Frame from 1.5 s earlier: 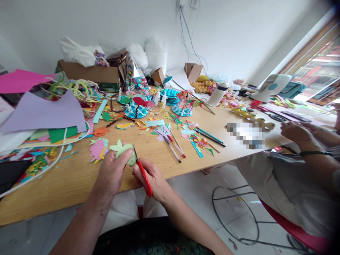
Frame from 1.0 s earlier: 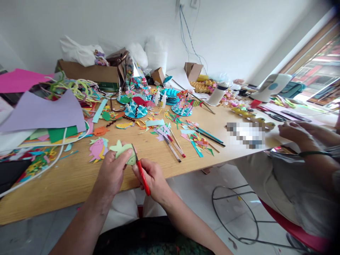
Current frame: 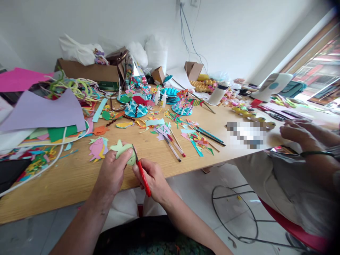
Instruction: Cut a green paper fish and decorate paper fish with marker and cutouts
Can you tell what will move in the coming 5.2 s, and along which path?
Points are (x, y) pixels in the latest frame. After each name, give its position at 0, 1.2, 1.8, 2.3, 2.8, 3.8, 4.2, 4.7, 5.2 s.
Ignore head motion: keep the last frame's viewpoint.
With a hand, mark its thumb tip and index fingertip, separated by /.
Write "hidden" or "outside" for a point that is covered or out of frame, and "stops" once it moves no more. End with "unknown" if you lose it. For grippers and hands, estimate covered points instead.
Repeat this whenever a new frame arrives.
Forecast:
light green paper fish: (125, 152) (126, 153) (127, 154) (127, 155) (128, 156) (128, 157) (129, 158) (128, 159) (130, 161)
red-handled scissors: (141, 169) (142, 168) (144, 169) (144, 169) (145, 170) (145, 170) (147, 169) (147, 170) (153, 148)
left hand: (135, 151)/(133, 154) (136, 152)/(132, 156) (138, 152)/(134, 153) (138, 154)/(134, 152) (139, 155)/(135, 155) (140, 157)/(137, 156) (140, 157)/(136, 158) (139, 158)/(140, 159) (140, 161)/(137, 162)
right hand: (129, 166)/(140, 177) (131, 166)/(142, 177) (132, 167)/(141, 177) (133, 168)/(143, 177) (133, 168)/(143, 178) (135, 169)/(148, 178) (136, 170)/(147, 179) (136, 172)/(149, 179) (137, 158)/(145, 152)

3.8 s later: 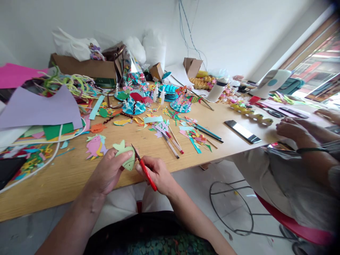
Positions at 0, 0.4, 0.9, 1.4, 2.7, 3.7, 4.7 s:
light green paper fish: (125, 154) (126, 155) (125, 156) (127, 158) (122, 148) stops
red-handled scissors: (143, 166) (144, 166) (144, 167) (150, 144) (147, 148) (140, 164) (142, 164)
left hand: (137, 154)/(134, 153) (137, 154)/(134, 155) (136, 155)/(137, 155) (138, 158)/(134, 159) (133, 147)/(132, 151) (132, 146)/(131, 147) (134, 147)/(132, 147)
right hand: (133, 166)/(146, 175) (134, 167)/(145, 176) (134, 168)/(146, 175) (134, 155)/(142, 149) (135, 151)/(141, 153) (129, 160)/(136, 173) (133, 160)/(137, 173)

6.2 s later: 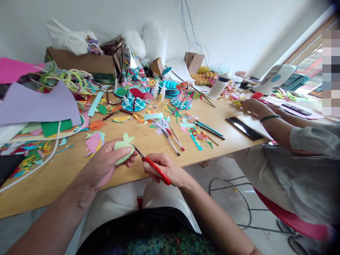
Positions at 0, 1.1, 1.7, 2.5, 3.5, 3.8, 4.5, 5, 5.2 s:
light green paper fish: (124, 148) (125, 149) (125, 149) (125, 151) (126, 152) (126, 152) (132, 152) (127, 147) (129, 146)
red-handled scissors: (150, 164) (151, 164) (151, 165) (152, 166) (152, 166) (151, 166) (149, 135) (147, 139) (147, 136)
left hand: (136, 149)/(136, 153) (137, 151)/(135, 155) (137, 151)/(138, 155) (136, 153)/(137, 158) (137, 155)/(136, 159) (137, 155)/(135, 159) (141, 157)/(135, 162) (130, 146)/(127, 153) (130, 147)/(128, 153)
right hand: (139, 166)/(149, 174) (141, 167)/(151, 176) (140, 169)/(153, 175) (142, 170)/(154, 177) (142, 172)/(155, 177) (142, 172)/(156, 176) (136, 150)/(143, 140) (132, 152)/(140, 142) (132, 148)/(140, 139)

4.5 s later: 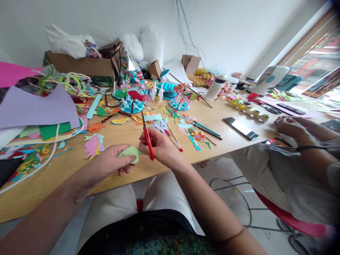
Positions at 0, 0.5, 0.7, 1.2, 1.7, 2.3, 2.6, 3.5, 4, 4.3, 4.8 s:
light green paper fish: (130, 154) (126, 149) (128, 148) (127, 148) (123, 149) (121, 148) (123, 148) (125, 148) (126, 150) stops
red-handled scissors: (147, 137) (145, 140) (145, 137) (147, 138) (147, 142) (146, 165) stops
left hand: (139, 158)/(133, 163) (128, 148)/(126, 154) (129, 148)/(127, 154) (133, 147)/(129, 152) (133, 149)/(129, 153) (134, 150)/(131, 152) (134, 150)/(133, 151) (135, 150)/(134, 151) (137, 152)/(136, 153) (137, 151)/(136, 153) (139, 153)/(137, 156)
right hand: (134, 151)/(142, 141) (131, 153)/(138, 144) (130, 150)/(138, 141) (131, 150)/(140, 141) (132, 152)/(140, 148) (135, 168)/(145, 176) (136, 168)/(144, 176) (137, 168)/(147, 175) (137, 167)/(146, 176) stops

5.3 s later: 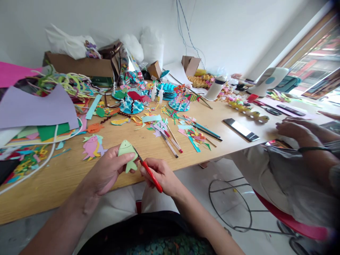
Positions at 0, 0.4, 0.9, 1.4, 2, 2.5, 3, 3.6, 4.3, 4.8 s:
red-handled scissors: (147, 168) (152, 157) (148, 148) (143, 165) (144, 166) stops
left hand: (139, 155)/(137, 158) (139, 155)/(134, 159) (137, 155)/(132, 158) (133, 151)/(126, 154) (136, 151)/(129, 154) (136, 151)/(130, 153) (137, 153)/(129, 157) (137, 154)/(130, 158) (136, 153)/(128, 159) (137, 153)/(128, 159)
right hand: (136, 169)/(146, 178) (140, 161)/(145, 165) (133, 158)/(141, 153) (132, 165)/(139, 176) (133, 166)/(139, 178) (133, 168)/(142, 178) stops

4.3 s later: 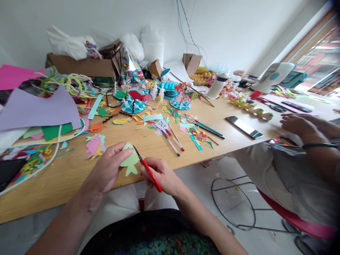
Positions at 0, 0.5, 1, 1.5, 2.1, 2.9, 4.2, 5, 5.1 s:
red-handled scissors: (146, 166) (147, 167) (147, 167) (145, 167) (147, 167) (151, 152) (147, 167) stops
right hand: (136, 168)/(146, 177) (137, 167)/(147, 177) (136, 167)/(147, 178) (135, 168)/(149, 177) (137, 168)/(148, 177) (135, 163)/(143, 157) (135, 167)/(144, 177) stops

